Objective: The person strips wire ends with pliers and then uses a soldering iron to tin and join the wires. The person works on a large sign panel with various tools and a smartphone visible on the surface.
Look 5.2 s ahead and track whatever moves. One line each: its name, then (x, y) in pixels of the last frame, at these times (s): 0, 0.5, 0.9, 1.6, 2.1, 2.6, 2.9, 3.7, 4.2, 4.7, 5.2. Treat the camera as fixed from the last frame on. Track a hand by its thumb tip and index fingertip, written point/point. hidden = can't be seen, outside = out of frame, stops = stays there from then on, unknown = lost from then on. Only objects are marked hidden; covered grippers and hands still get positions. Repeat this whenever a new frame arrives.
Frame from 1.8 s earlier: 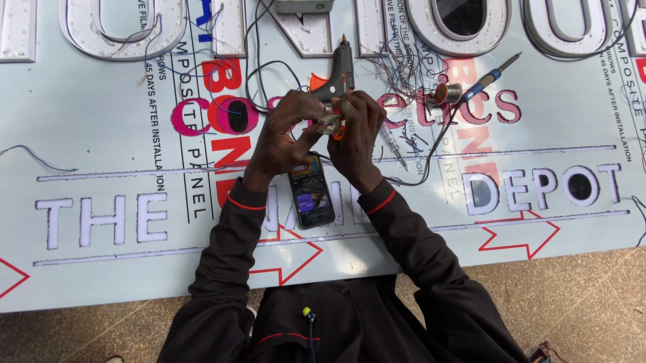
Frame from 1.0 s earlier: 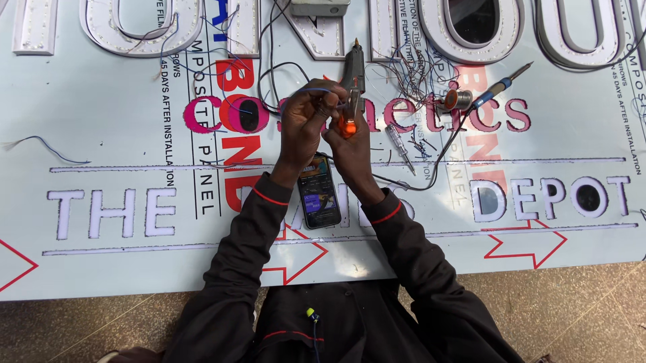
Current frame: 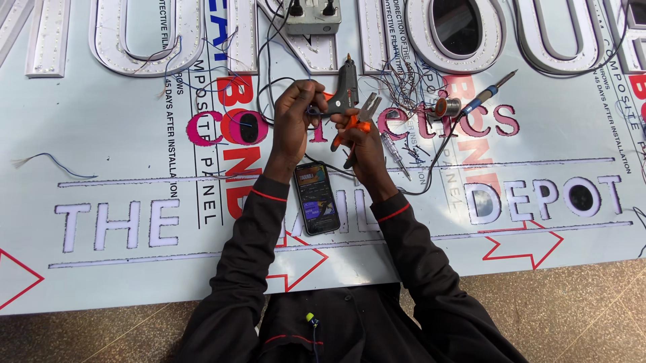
orange-handled pliers: (355, 123) (351, 118) (347, 119) (354, 122) (325, 133) (329, 126) (345, 133) (401, 120) (399, 121) (330, 124) (308, 124)
short blue and white wire: (321, 109) (330, 117) (320, 123) (275, 105) (305, 103) (302, 109) (293, 104) (391, 101) hidden hidden hidden
short blue and white wire: hidden hidden hidden hidden hidden hidden hidden hidden hidden (247, 110) (294, 122)
left hand: (309, 84)/(321, 87) (327, 118)/(334, 127) (315, 122)/(320, 137) (288, 104)/(280, 108) (308, 106)/(318, 109) (287, 92)/(296, 94) (280, 93)/(290, 95) (320, 137)/(322, 126) (263, 128)/(265, 121) (252, 108)/(255, 111) (297, 126)/(301, 123)
right hand: (341, 131)/(347, 111) (340, 140)/(334, 113) (332, 135)/(328, 113) (336, 132)/(335, 130) (305, 153)/(311, 139) (311, 140)/(313, 129) (331, 123)/(336, 117) (402, 102)/(391, 100) (393, 113)/(387, 100) (322, 142)/(312, 113) (294, 124)/(300, 109)

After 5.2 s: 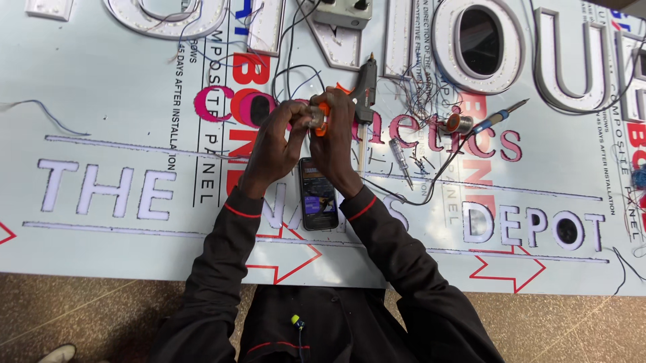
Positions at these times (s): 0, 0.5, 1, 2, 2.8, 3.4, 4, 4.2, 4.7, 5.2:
orange-handled pliers: (318, 117) (328, 126) (320, 118) (342, 139) (340, 123) (332, 127) (349, 127) (342, 129) (343, 123) (358, 132)
short blue and white wire: (305, 113) (311, 125) (302, 110) (293, 86) (328, 114) (334, 115) (332, 117) (328, 102) (330, 93) (290, 80)
left hand: (309, 118)/(313, 115) (315, 124)/(321, 125) (306, 114)/(310, 115) (288, 87)/(308, 90) (324, 118)/(339, 110) (319, 125)/(323, 122) (334, 117)/(333, 132) (337, 107)/(342, 115) (333, 91)/(345, 101) (282, 79)/(295, 78)
right hand: (304, 115)/(312, 101) (319, 112)/(328, 106) (313, 114)/(317, 109) (341, 122)/(340, 131) (328, 146)/(327, 114) (315, 143)/(312, 113) (332, 134)/(331, 128) (323, 149)/(325, 136) (326, 132)/(336, 132) (352, 117)/(351, 119)

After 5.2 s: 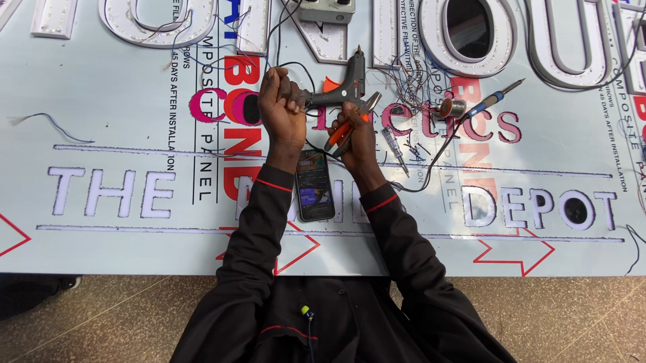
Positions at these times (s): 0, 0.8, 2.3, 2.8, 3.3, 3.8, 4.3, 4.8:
orange-handled pliers: (353, 121) (380, 120) (309, 100) (334, 119) (339, 115) (329, 119) (373, 117) (344, 111)
short blue and white wire: (280, 73) (383, 64) hidden hidden hidden hidden hidden hidden
short blue and white wire: hidden hidden (294, 98) (322, 122) (326, 113) (316, 90) (311, 72) (336, 94)
left hand: (271, 71)/(284, 70) (382, 67)/(377, 50) (287, 96)/(292, 94) (327, 120)/(330, 117) (328, 114)/(333, 117) (309, 80)/(320, 94) (309, 73)/(323, 69) (335, 93)/(347, 84)
right hand: (345, 106)/(345, 108) (374, 120)/(377, 103) (300, 107)/(297, 82) (323, 110)/(330, 100) (339, 110)/(341, 107) (312, 133)/(311, 124) (358, 110)/(365, 102) (335, 134)/(330, 104)

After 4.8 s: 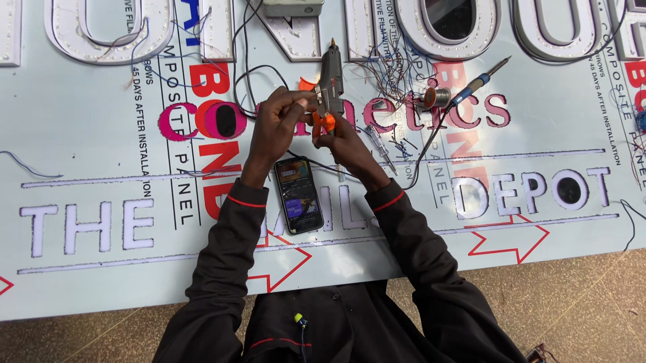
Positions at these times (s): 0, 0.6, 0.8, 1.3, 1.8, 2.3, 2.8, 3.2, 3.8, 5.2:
orange-handled pliers: (322, 117) (325, 120) (321, 121) (320, 122) (287, 124) (318, 125) (350, 125) (352, 118) (317, 119) (312, 132)
short blue and white wire: (309, 103) (309, 119) (307, 115) (301, 100) (261, 97) (235, 86) (353, 57) hidden hidden hidden
short blue and white wire: hidden hidden hidden hidden hidden hidden hidden (220, 82) (248, 92) (291, 115)
left hand: (308, 103)/(319, 91) (318, 119)/(317, 118) (313, 116)/(310, 116) (294, 101)/(306, 99) (245, 93)/(264, 99) (225, 83)/(245, 86) (353, 54)/(346, 26) (223, 86)/(225, 73) (245, 88)/(248, 89) (294, 119)/(300, 122)
right hand: (315, 142)/(306, 110) (309, 125)/(311, 111) (312, 127)/(317, 113) (303, 144)/(304, 130) (275, 136)/(282, 134) (305, 122)/(311, 117) (357, 107)/(339, 105) (337, 126)/(345, 98) (298, 137)/(297, 109) (295, 132)/(300, 132)

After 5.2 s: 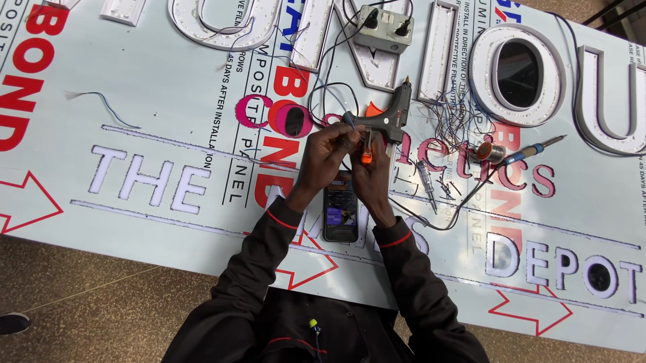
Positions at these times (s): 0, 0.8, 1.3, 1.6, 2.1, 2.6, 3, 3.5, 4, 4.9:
orange-handled pliers: (367, 149) (378, 157) (370, 140) (361, 137) (362, 143) (379, 145) (373, 144) (406, 171) (441, 151) (388, 160)
short blue and white wire: (355, 128) (342, 113) (356, 126) (351, 132) (347, 133) (373, 123) (362, 113) (376, 107) (428, 121) hidden
left hand: (361, 132)/(363, 136) (337, 107)/(349, 115) (348, 125)/(354, 129) (349, 135)/(358, 132) (353, 135)/(343, 130) (383, 129)/(388, 128) (361, 108)/(368, 112) (371, 102)/(378, 104) (380, 119)/(385, 110) (292, 80)/(302, 78)
right hand: (352, 144)/(356, 146) (365, 149)/(375, 148) (354, 159)/(356, 131) (348, 153)/(347, 129) (350, 147)/(353, 142) (356, 157)/(362, 153) (354, 148)/(364, 151) (406, 156)/(406, 158) (438, 152)/(437, 129) (378, 165)/(375, 151)

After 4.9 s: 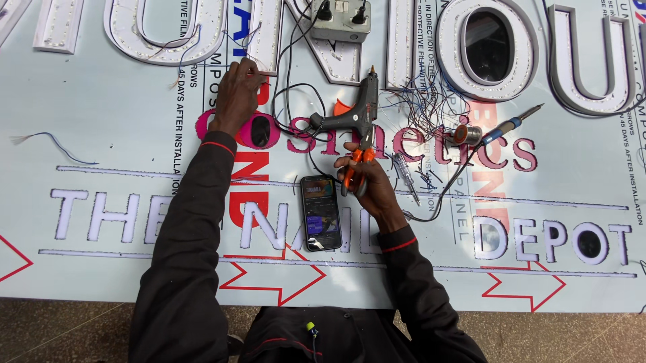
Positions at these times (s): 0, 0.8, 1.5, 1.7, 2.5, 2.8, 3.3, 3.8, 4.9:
orange-handled pliers: (361, 156) (331, 137) (333, 150) (335, 152) (349, 156) (357, 137) (349, 138) (359, 148) (344, 139)
short blue and white wire: (245, 58) (320, 129) (317, 140) (321, 135) (276, 98) (296, 112) (340, 128) hidden hidden
short blue and white wire: hidden hidden hidden hidden hidden hidden hidden (259, 118) (329, 144)
left hand: (252, 83)/(263, 79) (311, 131)/(317, 132) (317, 152)/(311, 148) (323, 147)/(324, 151) (270, 100)/(278, 100) (272, 100)/(292, 103) (335, 133)/(345, 136) (267, 132)/(254, 123) (328, 142)/(325, 163)
right hand: (351, 164)/(347, 148) (314, 136)/(319, 115) (320, 143)/(333, 136) (322, 146)/(325, 146) (340, 147)/(349, 145) (347, 131)/(348, 125) (331, 167)/(332, 137) (342, 164)/(343, 137) (327, 159)/(325, 133)

